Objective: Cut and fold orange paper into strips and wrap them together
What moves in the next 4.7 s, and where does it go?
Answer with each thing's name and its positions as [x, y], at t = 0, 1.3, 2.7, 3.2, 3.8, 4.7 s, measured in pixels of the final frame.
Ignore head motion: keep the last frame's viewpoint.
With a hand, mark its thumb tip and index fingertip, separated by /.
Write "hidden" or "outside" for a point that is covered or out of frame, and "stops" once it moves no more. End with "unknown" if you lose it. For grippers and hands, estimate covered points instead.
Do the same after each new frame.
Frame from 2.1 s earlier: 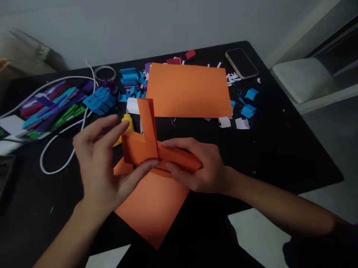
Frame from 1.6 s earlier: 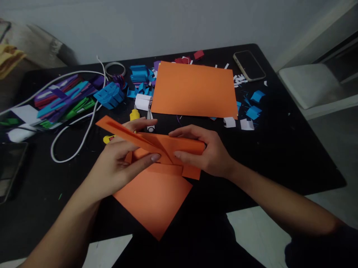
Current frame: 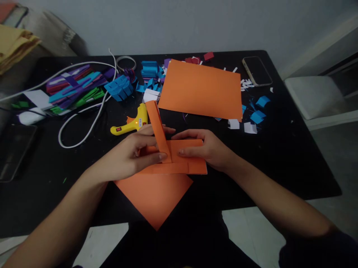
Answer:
orange paper booklet: [176, 156] [180, 129] [179, 127] [186, 127] [179, 134] [179, 133]
folded orange paper strip: [158, 130] [152, 123] [151, 124] [157, 128] [149, 119] [157, 134]
left hand: [167, 155]/[173, 155] [172, 140]/[152, 146] [168, 139]/[162, 143] [172, 143]/[169, 136] [174, 140]/[165, 128] [173, 146]/[172, 135]
right hand: [176, 154]/[173, 139] [178, 148]/[194, 127] [184, 146]/[174, 144] [175, 143]/[179, 138] [181, 140]/[185, 140] [179, 142]/[185, 145]

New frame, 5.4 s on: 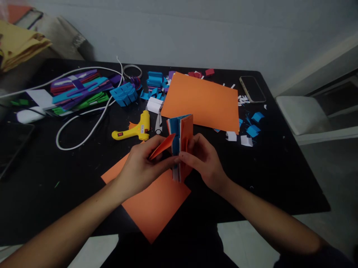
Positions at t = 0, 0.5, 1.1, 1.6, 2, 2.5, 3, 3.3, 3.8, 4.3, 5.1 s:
folded orange paper strip: [162, 147] [158, 141] [154, 135] [157, 147] [165, 156] [165, 160] [162, 145] [162, 145] [161, 144] [158, 138] [150, 136]
left hand: [177, 158]/[174, 149] [174, 153]/[170, 146] [172, 150]/[172, 146] [169, 152]/[166, 132] [173, 159]/[176, 145] [162, 152]/[168, 149] [161, 147]/[165, 149] [161, 147]/[165, 148] [162, 145]/[163, 150] [175, 154]/[162, 144] [169, 141]/[165, 140]
right hand: [178, 154]/[193, 151] [184, 145]/[188, 148] [182, 147]/[186, 147] [178, 150]/[188, 143] [183, 148]/[187, 138] [179, 153]/[183, 138] [178, 154]/[182, 139] [178, 155]/[182, 139] [178, 155]/[182, 139] [176, 156]/[182, 140] [174, 159]/[178, 148]

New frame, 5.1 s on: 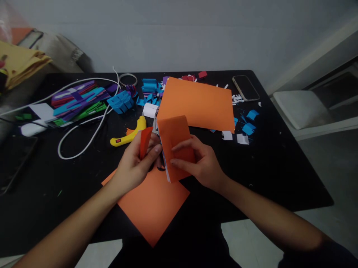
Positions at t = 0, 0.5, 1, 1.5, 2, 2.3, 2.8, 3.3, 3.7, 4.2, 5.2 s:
orange paper booklet: [176, 147] [178, 144] [180, 143] [178, 143] [177, 143] [177, 143] [177, 143] [179, 143] [185, 146] [185, 144] [180, 145]
folded orange paper strip: [145, 141] [149, 140] [151, 139] [156, 146] [155, 144] [155, 144] [156, 145] [160, 149] [154, 136] [164, 150] [156, 156]
left hand: [164, 145]/[160, 144] [167, 150]/[161, 148] [168, 148]/[165, 152] [170, 154]/[161, 155] [167, 152]/[160, 156] [169, 153]/[160, 156] [168, 153]/[162, 156] [169, 155]/[164, 157] [150, 141]/[152, 154] [156, 150]/[148, 172] [166, 155]/[162, 162]
right hand: [171, 162]/[174, 151] [176, 155]/[179, 148] [179, 151]/[181, 149] [175, 156]/[178, 150] [175, 155]/[177, 151] [173, 156]/[177, 151] [174, 156]/[177, 152] [173, 157]/[182, 153] [181, 144]/[194, 143] [182, 144]/[192, 143] [178, 149]/[185, 147]

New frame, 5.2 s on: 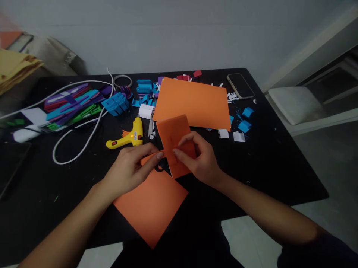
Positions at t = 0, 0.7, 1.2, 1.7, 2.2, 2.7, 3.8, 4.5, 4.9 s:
orange paper booklet: [177, 146] [177, 147] [175, 149] [175, 150] [175, 150] [175, 151] [174, 153] [175, 155] [177, 156]
folded orange paper strip: [153, 158] [157, 155] [157, 155] [164, 154] [164, 155] [163, 155] [156, 158] [155, 161] [155, 162]
right hand: [174, 150]/[181, 147] [172, 153]/[180, 129] [171, 153]/[177, 133] [175, 146]/[175, 133] [171, 151]/[173, 142] [174, 147]/[172, 145] [170, 154]/[170, 145] [166, 161]/[171, 147] [167, 158]/[172, 148]

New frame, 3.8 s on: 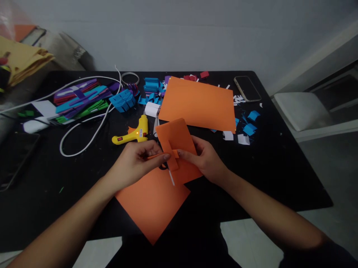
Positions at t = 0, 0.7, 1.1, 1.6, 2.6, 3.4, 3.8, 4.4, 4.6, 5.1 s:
orange paper booklet: [180, 151] [180, 153] [182, 155] [182, 157] [179, 157] [183, 156] [182, 159] stops
folded orange paper strip: [161, 155] [159, 158] [160, 159] [170, 160] [169, 160] [172, 157] [171, 159] stops
left hand: [169, 155]/[161, 162] [169, 156]/[162, 166] [168, 159]/[165, 165] [170, 160]/[167, 166] [169, 154]/[158, 142] [171, 157]/[168, 160] [171, 160]/[167, 163] stops
right hand: [175, 152]/[176, 143] [171, 159]/[175, 145] [172, 156]/[177, 146] [172, 156]/[177, 147] [171, 161]/[175, 146] [174, 154]/[177, 145] [175, 155]/[175, 148] stops

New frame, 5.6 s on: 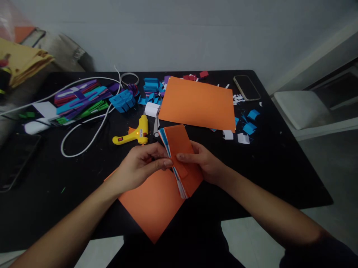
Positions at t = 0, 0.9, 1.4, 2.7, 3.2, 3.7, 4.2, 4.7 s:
orange paper booklet: [181, 161] [180, 153] [179, 154] [178, 153] [179, 154] [179, 154] [179, 154] [181, 154]
folded orange paper strip: [172, 161] [161, 158] [160, 158] [158, 157] [159, 158] [159, 157] [158, 157] [170, 155]
left hand: [173, 161]/[168, 164] [170, 155]/[162, 161] [170, 155]/[165, 159] [170, 155]/[162, 160] [169, 155]/[164, 160] [170, 155]/[163, 160] [169, 154]/[163, 159] [170, 152]/[166, 160]
right hand: [176, 157]/[173, 147] [172, 157]/[178, 146] [173, 158]/[177, 145] [174, 164]/[176, 144] [173, 156]/[176, 146] [172, 156]/[176, 146] [172, 162]/[175, 145] [175, 156]/[177, 142]

